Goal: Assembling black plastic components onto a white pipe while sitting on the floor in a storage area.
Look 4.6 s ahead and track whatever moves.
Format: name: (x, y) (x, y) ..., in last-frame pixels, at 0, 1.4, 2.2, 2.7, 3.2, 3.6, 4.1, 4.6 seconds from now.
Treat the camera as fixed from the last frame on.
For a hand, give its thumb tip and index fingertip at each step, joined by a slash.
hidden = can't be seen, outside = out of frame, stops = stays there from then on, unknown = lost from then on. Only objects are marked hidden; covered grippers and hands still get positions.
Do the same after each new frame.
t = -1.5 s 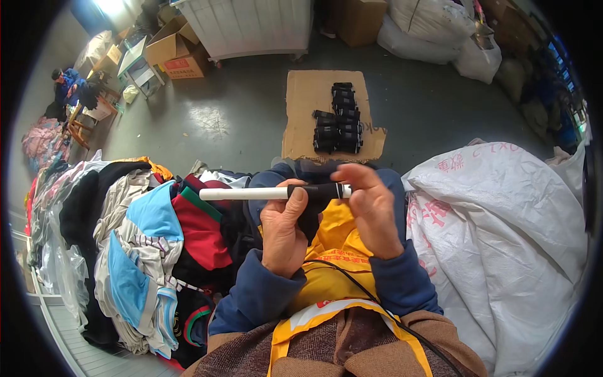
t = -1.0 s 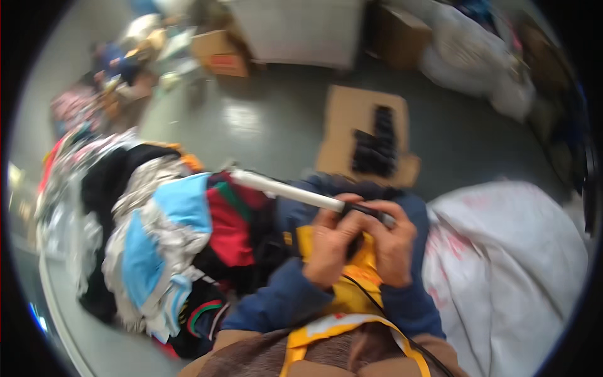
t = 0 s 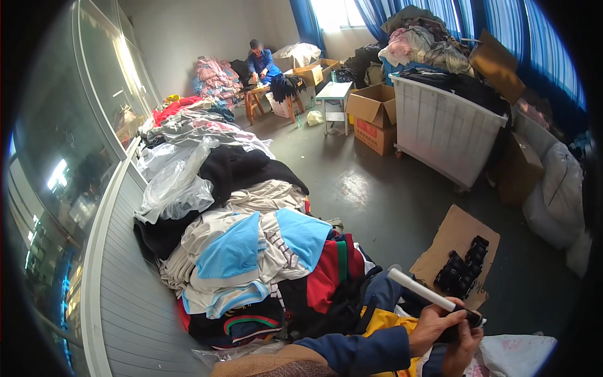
white plastic pipe: (436, 299) (407, 306) (375, 306) (374, 304) (376, 305) (377, 303) (390, 298) (382, 310)
rolled black fabric strap: (463, 318) (427, 323) (395, 322) (394, 319) (399, 319) (403, 319) (409, 319) (399, 331)
left hand: (462, 312)/(462, 304) (423, 312)/(422, 311) (393, 312)/(391, 312) (393, 312)/(392, 312) (400, 315)/(399, 316) (402, 316)/(400, 317) (412, 314)/(413, 314) (404, 325)/(408, 322)
right hand: (466, 320)/(463, 310) (428, 325)/(435, 318) (438, 295)/(455, 266) (440, 286)/(452, 265) (441, 295)/(455, 272) (440, 295)/(455, 272) (428, 286)/(426, 282) (408, 328)/(402, 326)

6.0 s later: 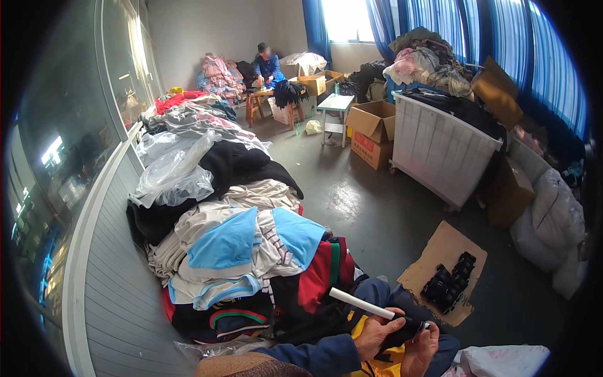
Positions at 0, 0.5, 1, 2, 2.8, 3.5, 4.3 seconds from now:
white plastic pipe: (379, 311) (387, 322) (383, 316) (381, 325) stops
rolled black fabric strap: (408, 325) (412, 339) (406, 331) (409, 337) stops
left hand: (404, 318)/(404, 314) (406, 330)/(404, 323) (408, 330)/(409, 321) (405, 336)/(404, 325) (402, 340)/(404, 329) (403, 334)/(402, 327) (399, 333)/(399, 326)
right hand: (426, 331)/(427, 324) (419, 340)/(428, 328) (408, 332)/(413, 327) (417, 335)/(419, 330) stops

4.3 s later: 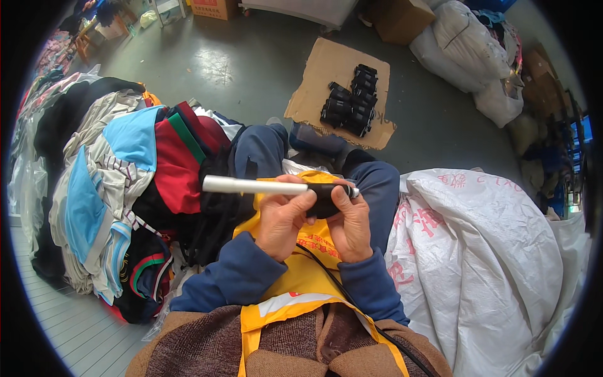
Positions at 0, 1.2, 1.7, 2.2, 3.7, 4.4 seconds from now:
right hand: (340, 189)/(335, 182) (329, 197)/(334, 187) (334, 195)/(334, 182) (337, 192)/(339, 182) (332, 194)/(331, 184) (331, 195)/(330, 184)

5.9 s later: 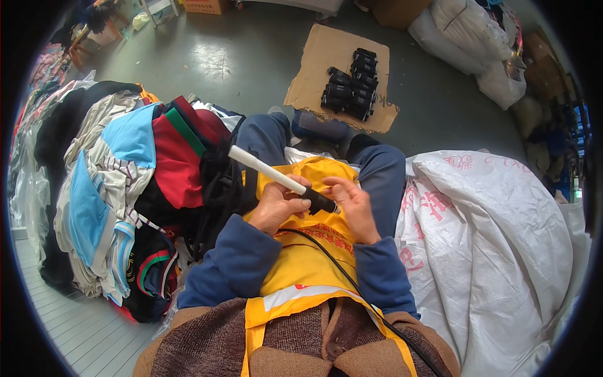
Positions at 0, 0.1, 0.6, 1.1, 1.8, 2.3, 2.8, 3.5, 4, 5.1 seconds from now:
white plastic pipe: (285, 180) (285, 176) (287, 182) (274, 202) (271, 136) (275, 128) (277, 131) (276, 131) (332, 133) (322, 132)
rolled black fabric strap: (319, 201) (316, 206) (315, 206) (300, 217) (336, 198) (359, 89) (349, 86) (344, 86) (341, 77) hidden
left hand: (310, 202)/(308, 184) (310, 208)/(311, 190) (274, 186)/(269, 182) (285, 202)/(283, 198) (269, 127)/(270, 127) (272, 123)/(274, 118) (273, 125)/(275, 120) (270, 124)/(274, 117) (337, 132)/(340, 127) (331, 129)/(333, 124)
right hand: (336, 185)/(330, 180) (319, 196)/(310, 185) (312, 215)/(313, 204) (301, 224)/(301, 215) (338, 198)/(335, 193) (353, 90)/(355, 83) (347, 87)/(347, 83) (344, 93)/(341, 90) (345, 75)/(343, 67) (323, 81)/(326, 76)

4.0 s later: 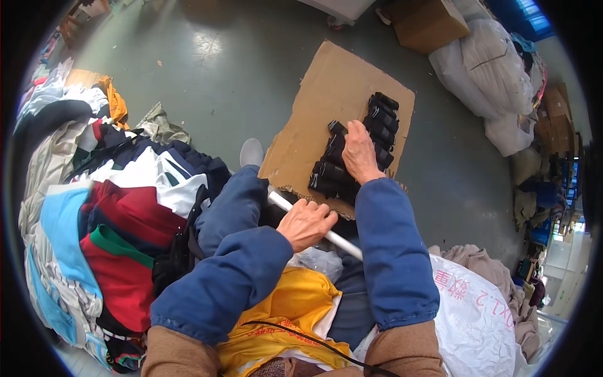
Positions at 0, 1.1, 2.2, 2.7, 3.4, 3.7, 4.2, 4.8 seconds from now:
white plastic pipe: (316, 224) (303, 212) (190, 299) (209, 326) (172, 333) outside (294, 337) (277, 348)
long black fabric strap: hidden hidden hidden hidden (260, 325) (265, 372) (305, 334) (293, 347)
left hand: (322, 223)/(327, 217) (316, 209)/(319, 203) (200, 305)/(187, 299) (220, 333)/(216, 332) (186, 342)/(177, 341) outside (314, 344)/(303, 339) (294, 359)/(294, 345)
right hand: (350, 134)/(350, 121) (318, 140)/(324, 132) (321, 255)/(320, 248) (299, 298)/(305, 287) (289, 298)/(285, 300) (301, 333)/(293, 330) (295, 349)/(303, 349) (297, 344)/(299, 339)

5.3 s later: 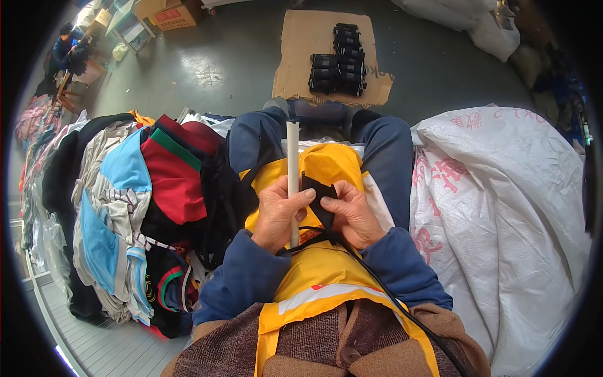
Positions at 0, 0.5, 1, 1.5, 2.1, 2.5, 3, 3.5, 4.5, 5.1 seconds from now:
white plastic pipe: (293, 184) (284, 184) (303, 207) (305, 209) (300, 213) (297, 208) (280, 202) (298, 175) (280, 179) (284, 181)
long black fabric strap: (320, 198) (321, 197) (333, 204) (331, 207) (336, 203) (333, 199) (327, 197) (332, 178) (324, 191) (328, 190)
left hand: (313, 190)/(303, 188) (312, 187)/(301, 188) (310, 198)/(295, 161) (314, 205)/(311, 201) (315, 206)/(314, 201) (310, 203)/(316, 198) (303, 196)/(309, 191) (311, 194)/(310, 190) (322, 186)/(314, 173) (323, 192)/(318, 174)
right hand: (326, 197)/(331, 190) (331, 185)/(323, 180) (333, 188)/(334, 181) (330, 196)/(334, 183) (346, 180)/(345, 169) (336, 186)/(342, 161) (326, 185)/(324, 177) (343, 173)/(344, 163) (330, 188)/(327, 173) (338, 184)/(336, 174)

